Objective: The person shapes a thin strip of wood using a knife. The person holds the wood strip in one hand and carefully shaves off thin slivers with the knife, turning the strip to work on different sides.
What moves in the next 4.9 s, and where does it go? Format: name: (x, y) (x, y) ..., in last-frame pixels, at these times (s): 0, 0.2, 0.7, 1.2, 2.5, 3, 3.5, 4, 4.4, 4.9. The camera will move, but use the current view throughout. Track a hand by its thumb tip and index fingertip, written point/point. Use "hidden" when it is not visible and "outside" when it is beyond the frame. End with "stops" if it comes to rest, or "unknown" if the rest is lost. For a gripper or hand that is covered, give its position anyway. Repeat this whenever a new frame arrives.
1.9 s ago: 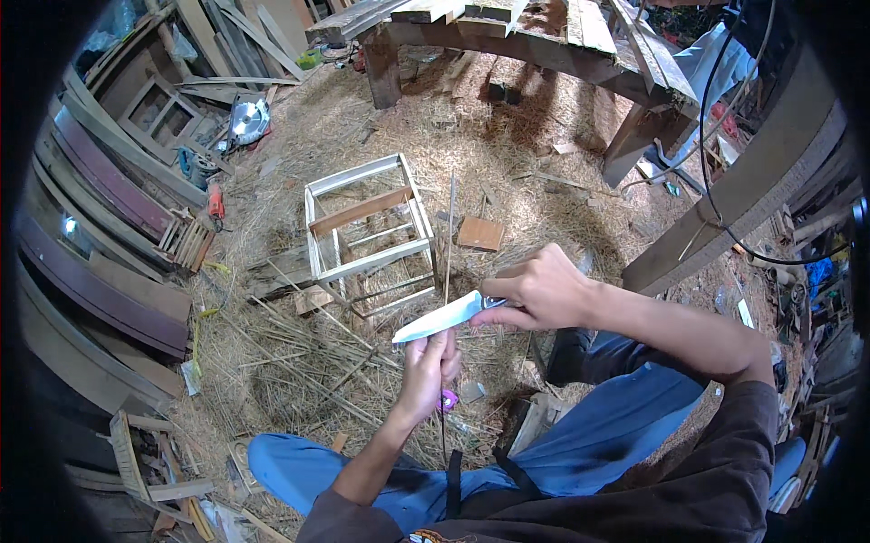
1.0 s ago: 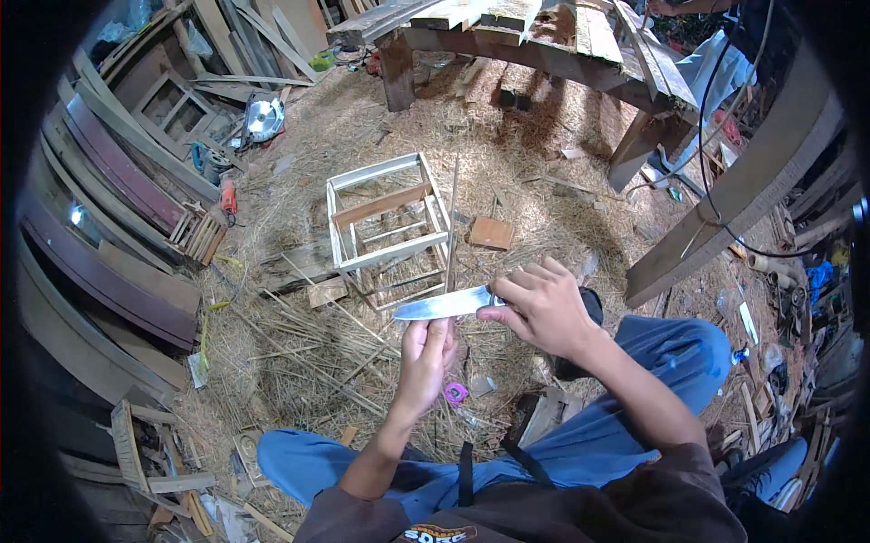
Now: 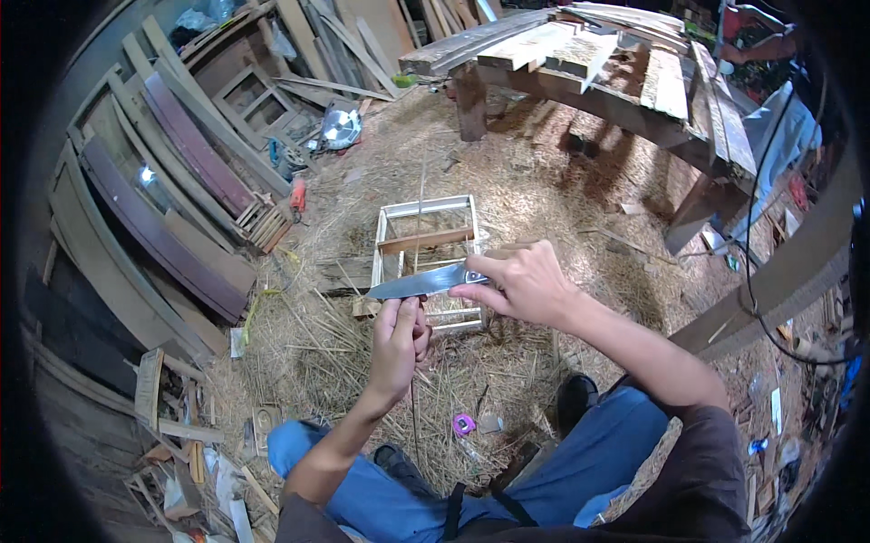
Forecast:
steel knife with dark handle: (440, 278) (411, 290) (410, 292) (396, 388) (428, 368) (410, 399) (431, 399) (421, 409) (475, 335) (442, 415)
thin wood strip: (417, 299) (391, 285) (379, 358) (401, 367) (407, 367) (406, 384) (435, 384) (431, 392) (431, 395) (453, 395)
left hand: (408, 298)/(419, 311) (388, 311)/(401, 325) (376, 371)/(388, 375) (398, 390)/(407, 380) (406, 395)/(423, 399) (407, 405)/(417, 397) (430, 417)/(442, 420) (428, 410)/(437, 404) (426, 411)/(440, 407) (444, 420)/(452, 423)
right hand: (458, 296)/(476, 275) (435, 303)/(446, 283) (427, 302)/(440, 291) (419, 393)/(431, 373) (451, 375)/(463, 356) (436, 398)/(448, 376) (460, 402)/(478, 386) (447, 418)/(462, 401) (489, 354)/(497, 342) (463, 420)/(468, 402)

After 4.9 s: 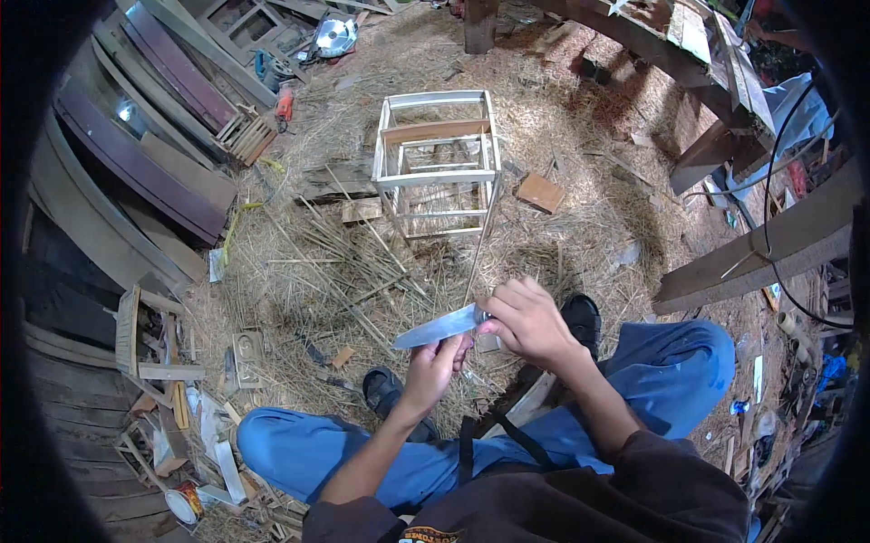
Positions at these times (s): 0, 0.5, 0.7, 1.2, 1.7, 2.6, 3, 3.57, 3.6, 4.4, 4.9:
steel knife with dark handle: (455, 322) (460, 325) (457, 331) (550, 206) (457, 308) (451, 325) (542, 221) (421, 343) (420, 343) (461, 297) (438, 347)
thin wood strip: (466, 299) (471, 301) (466, 302) (473, 324) (435, 296) (460, 298) (451, 315) (438, 311) (437, 311) (416, 315) (452, 313)
left hand: (455, 329)/(464, 333) (457, 334)/(460, 323) (455, 341)/(455, 325) (459, 346)/(467, 335) (433, 333)/(441, 326) (449, 339)/(449, 312) (440, 343)/(446, 321) (431, 347)/(429, 319) (431, 347)/(430, 320) (415, 335)/(420, 313) (437, 356)/(444, 322)
right hand: (481, 328)/(485, 306) (491, 328)/(495, 309) (477, 341)/(482, 317) (560, 243)/(563, 237) (478, 321)/(482, 300) (473, 335)/(475, 307) (553, 242)/(557, 229) (447, 355)/(445, 328) (447, 354)/(447, 327) (489, 307)/(492, 292) (458, 356)/(457, 326)

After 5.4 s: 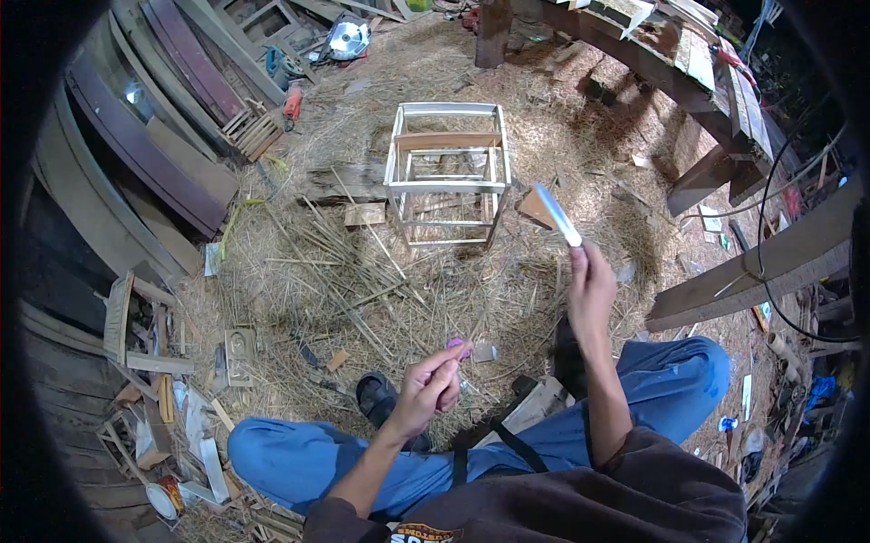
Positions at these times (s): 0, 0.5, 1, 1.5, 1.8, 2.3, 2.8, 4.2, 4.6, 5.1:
steel knife with dark handle: (564, 224) (442, 341) (444, 352) (444, 351) (451, 357) (476, 332) (487, 297) (466, 315) (483, 290) (457, 320)
thin wood strip: (473, 341) (443, 321) (468, 324) (463, 325) (469, 327) (462, 321) (430, 321) (445, 317) (440, 317) (457, 303)
left hand: (449, 360)/(463, 339) (435, 346)/(441, 327) (452, 351)/(458, 325) (449, 357)/(453, 331) (455, 360)/(463, 332) (457, 363)/(471, 339) (422, 340)/(429, 325) (438, 345)/(446, 334) (435, 335)/(439, 328) (452, 331)/(456, 311)
right hand: (567, 260)/(565, 257) (466, 346)/(466, 325) (466, 364)/(472, 338) (465, 368)/(473, 342) (469, 372)/(477, 342) (495, 333)/(508, 312) (496, 306)/(498, 294) (484, 322)/(496, 306) (495, 304)/(511, 291) (473, 336)/(484, 305)

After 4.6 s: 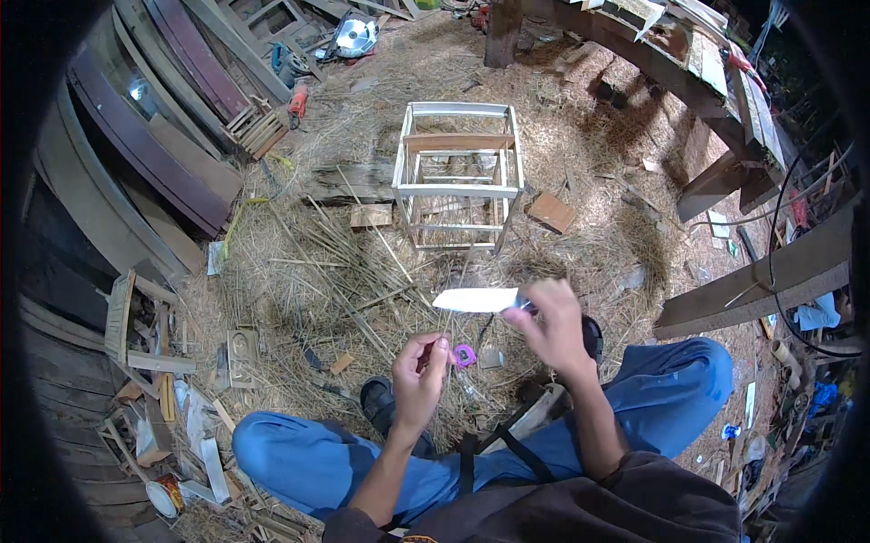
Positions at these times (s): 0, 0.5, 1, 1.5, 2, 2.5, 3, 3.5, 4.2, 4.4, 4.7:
steel knife with dark handle: (493, 299) (466, 330) (505, 274) (561, 216) (502, 291) (484, 277) (488, 284) (538, 182) (520, 185) (517, 195) (535, 192)
thin wood strip: (449, 326) (466, 312) (458, 321) (442, 320) (453, 324) (467, 298) (483, 265) (509, 257) (470, 230) (477, 236) (486, 243)
left hand: (443, 345)/(446, 337) (461, 341)/(464, 320) (449, 342)/(454, 327) (434, 340)/(438, 326) (445, 333)/(450, 318) (467, 307)/(475, 293) (477, 301)/(482, 284) (502, 297)/(506, 296) (460, 258)/(460, 252) (461, 260)/(461, 256) (472, 265)/(472, 261)
right hand: (506, 313)/(522, 300) (482, 347)/(494, 315) (512, 292)/(527, 278) (559, 250)/(567, 237) (537, 310)/(537, 287) (511, 288)/(478, 257) (521, 299)/(502, 251) (534, 229)/(522, 222) (514, 223)/(508, 230) (517, 233)/(515, 244) (531, 235)/(548, 252)

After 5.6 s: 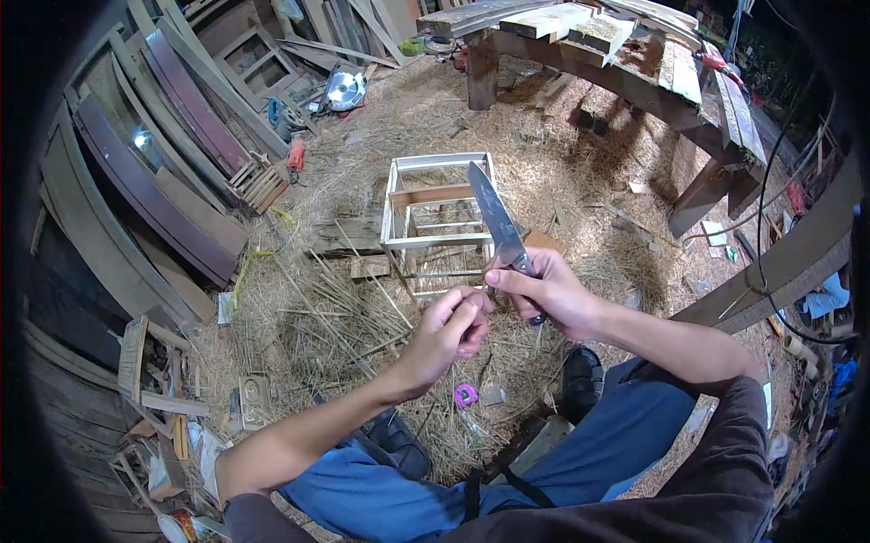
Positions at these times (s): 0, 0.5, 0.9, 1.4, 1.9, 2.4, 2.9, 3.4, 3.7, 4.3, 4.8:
steel knife with dark handle: (503, 231) (469, 276) (459, 314) (460, 301) (486, 252) (455, 312) (511, 203) (447, 323) (460, 307) (463, 295) (467, 257)
thin wood strip: (478, 288) (465, 295) (467, 292) (448, 299) (437, 313) (446, 304) (443, 314) (454, 302) (450, 313) (434, 322) (448, 308)
left hand: (477, 298)/(490, 308) (463, 305)/(473, 312) (466, 320)/(472, 307) (454, 315)/(465, 306) (436, 328)/(447, 332) (452, 326)/(458, 321) (442, 330)/(454, 336) (454, 328)/(459, 323) (455, 325)/(459, 315) (431, 323)/(437, 344) (446, 326)/(455, 339)
right hand: (493, 274)/(488, 275) (496, 278)/(485, 269) (488, 328)/(481, 289) (497, 304)/(499, 272) (509, 273)/(508, 259) (486, 324)/(487, 293) (534, 222)/(537, 223) (478, 329)/(480, 308) (490, 314)/(492, 288) (494, 302)/(496, 286) (502, 259)/(511, 248)

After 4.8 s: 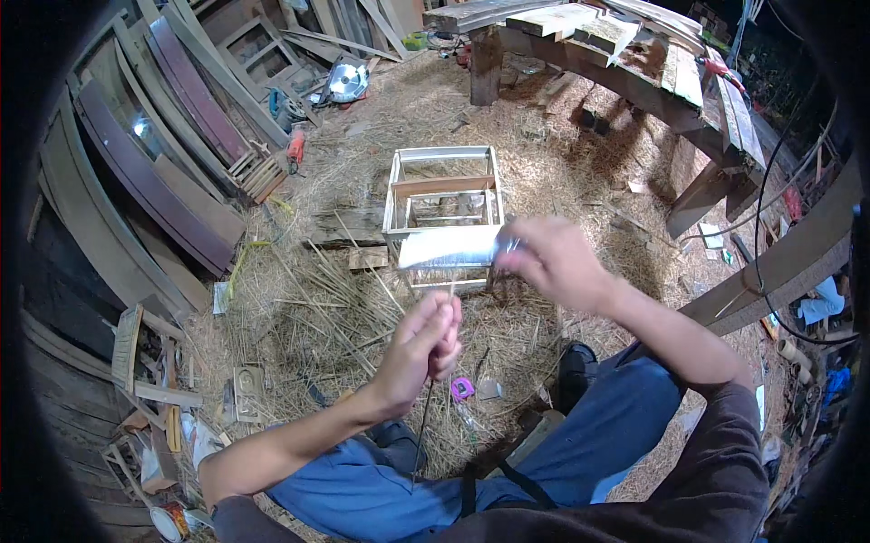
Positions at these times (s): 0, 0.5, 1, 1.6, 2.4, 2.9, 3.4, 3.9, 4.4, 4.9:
steel knife with dark handle: (470, 246) (443, 309) (531, 188) (506, 197) (449, 290) (453, 301) (511, 195) (497, 198) (452, 293) (503, 193)
thin wood strip: (451, 296) (454, 297) (457, 306) (475, 315) (458, 280) (460, 280) (465, 299) (427, 261) (453, 278) (444, 290)
left hand: (450, 314)/(458, 328) (451, 317)/(461, 329) (453, 318)/(463, 329) (473, 334)/(483, 343) (459, 296)/(465, 285) (466, 305)/(468, 298) (463, 320)/(474, 323) (429, 277)/(436, 275) (461, 297)/(461, 288) (453, 306)/(463, 304)
right hand: (506, 249)/(514, 238) (481, 313)/(487, 287) (548, 204)/(555, 208) (533, 225)/(540, 222) (481, 302)/(486, 277) (486, 311)/(495, 279) (541, 212)/(545, 212) (520, 223)/(522, 223) (486, 302)/(494, 273) (526, 221)/(538, 214)

